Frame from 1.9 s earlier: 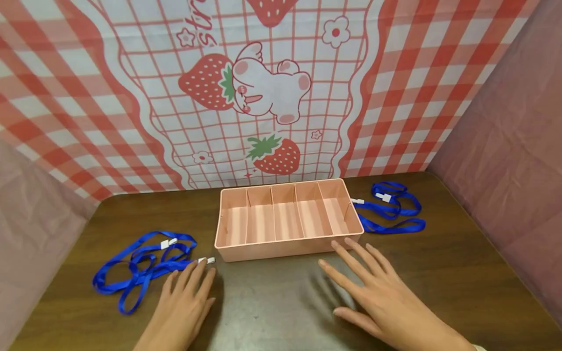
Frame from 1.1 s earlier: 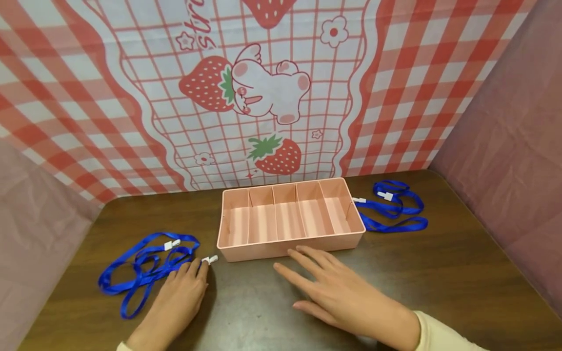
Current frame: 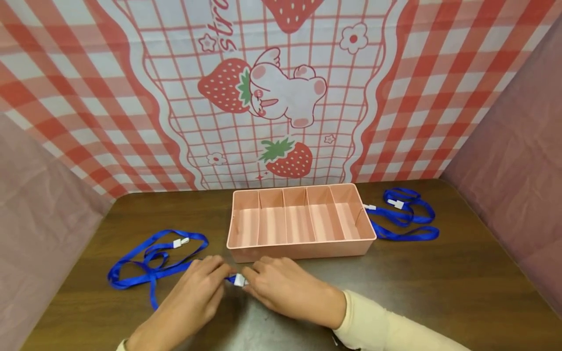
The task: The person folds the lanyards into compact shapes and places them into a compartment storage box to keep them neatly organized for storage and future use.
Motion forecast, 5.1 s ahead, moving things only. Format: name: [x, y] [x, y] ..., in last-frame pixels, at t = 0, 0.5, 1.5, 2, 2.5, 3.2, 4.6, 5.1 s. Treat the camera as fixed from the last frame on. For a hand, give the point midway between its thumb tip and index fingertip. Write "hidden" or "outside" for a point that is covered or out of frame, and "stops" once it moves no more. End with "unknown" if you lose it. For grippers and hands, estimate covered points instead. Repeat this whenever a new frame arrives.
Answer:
blue lanyard with white clip: [177, 270] [183, 269] [258, 301] [267, 289] [278, 287] [308, 276] [295, 279] [298, 270]
left hand: [236, 275] [254, 272] [246, 259] [249, 266] [245, 273] [233, 273] [197, 276] [198, 269]
right hand: [252, 281] [260, 274] [254, 263] [263, 265] [292, 274] [342, 273] [408, 272] [418, 264]

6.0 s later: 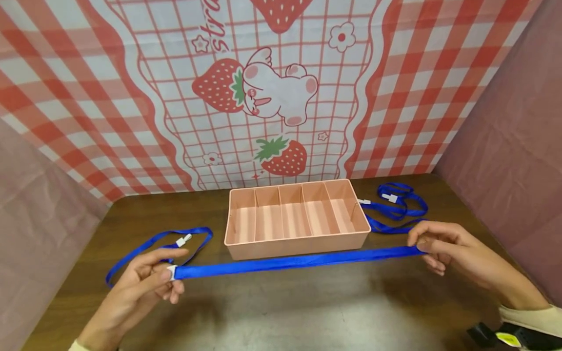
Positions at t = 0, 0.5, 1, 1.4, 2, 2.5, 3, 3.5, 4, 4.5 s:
blue lanyard with white clip: [294, 262] [293, 264] [297, 293] [296, 303] [319, 294] [297, 269] [296, 261] [293, 260] [288, 259] [277, 259]
left hand: [186, 260] [184, 268] [239, 289] [262, 279] [271, 278] [259, 270] [235, 262] [221, 259] [209, 260] [195, 259]
right hand: [419, 243] [417, 256] [327, 274] [270, 290] [289, 275] [309, 274] [328, 266] [339, 266] [351, 267] [367, 267]

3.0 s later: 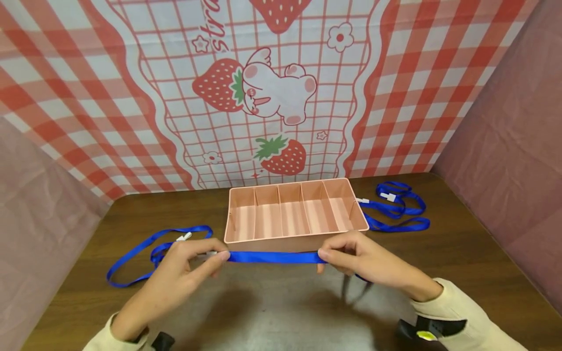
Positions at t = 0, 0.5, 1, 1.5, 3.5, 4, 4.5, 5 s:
blue lanyard with white clip: [294, 258] [291, 257] [287, 257] [276, 257] [272, 285] [274, 297] [279, 311] [289, 305]
left hand: [234, 258] [221, 256] [209, 257] [195, 256] [161, 312] [163, 316] [192, 313] [238, 302]
right hand: [326, 263] [336, 263] [349, 264] [365, 264] [401, 255] [399, 262] [391, 272] [367, 276]

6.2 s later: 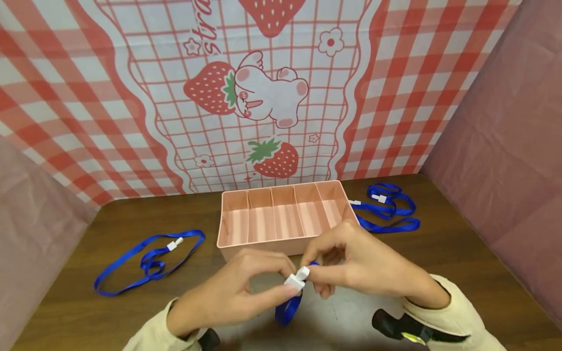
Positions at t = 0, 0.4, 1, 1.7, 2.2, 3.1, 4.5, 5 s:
blue lanyard with white clip: [291, 300] [280, 291] [282, 272] [282, 264] [286, 264] [280, 266] [294, 264] [301, 262]
left hand: [301, 290] [300, 280] [300, 268] [302, 263] [304, 263] [305, 272] [292, 270] [291, 270]
right hand: [308, 277] [303, 263] [301, 257] [306, 248] [305, 248] [307, 253] [323, 260] [338, 258]

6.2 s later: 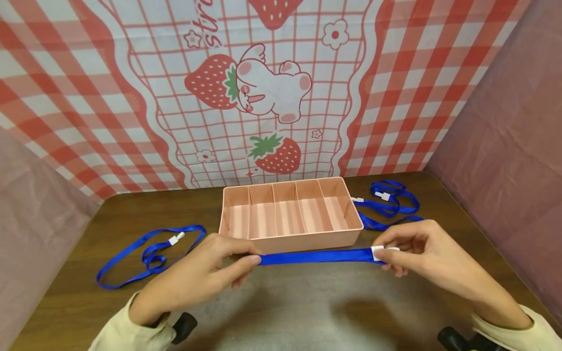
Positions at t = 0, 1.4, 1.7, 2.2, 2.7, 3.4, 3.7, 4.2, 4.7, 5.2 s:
blue lanyard with white clip: [318, 256] [316, 289] [317, 288] [319, 283] [309, 274] [303, 274] [303, 267] [300, 263] [311, 252] [311, 247]
left hand: [265, 265] [269, 312] [277, 307] [292, 289] [305, 271] [319, 269] [312, 259] [316, 255] [305, 253] [296, 244]
right hand: [381, 252] [365, 273] [363, 274] [356, 275] [334, 268] [314, 263] [311, 259] [310, 255] [334, 239] [333, 237]

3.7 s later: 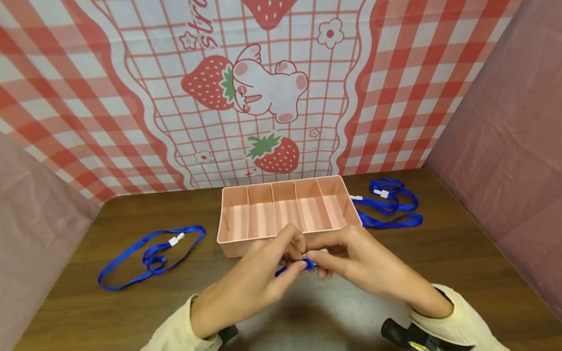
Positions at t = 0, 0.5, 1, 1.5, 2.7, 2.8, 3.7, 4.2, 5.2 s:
blue lanyard with white clip: [301, 265] [299, 261] [309, 250] [309, 246] [309, 254] [309, 254] [315, 255] [324, 249] [323, 264]
left hand: [311, 257] [314, 253] [303, 251] [294, 243] [291, 265] [290, 265] [308, 259] [313, 269] [315, 289]
right hand: [309, 258] [308, 254] [332, 237] [331, 235] [332, 245] [332, 245] [333, 236] [337, 229] [333, 234]

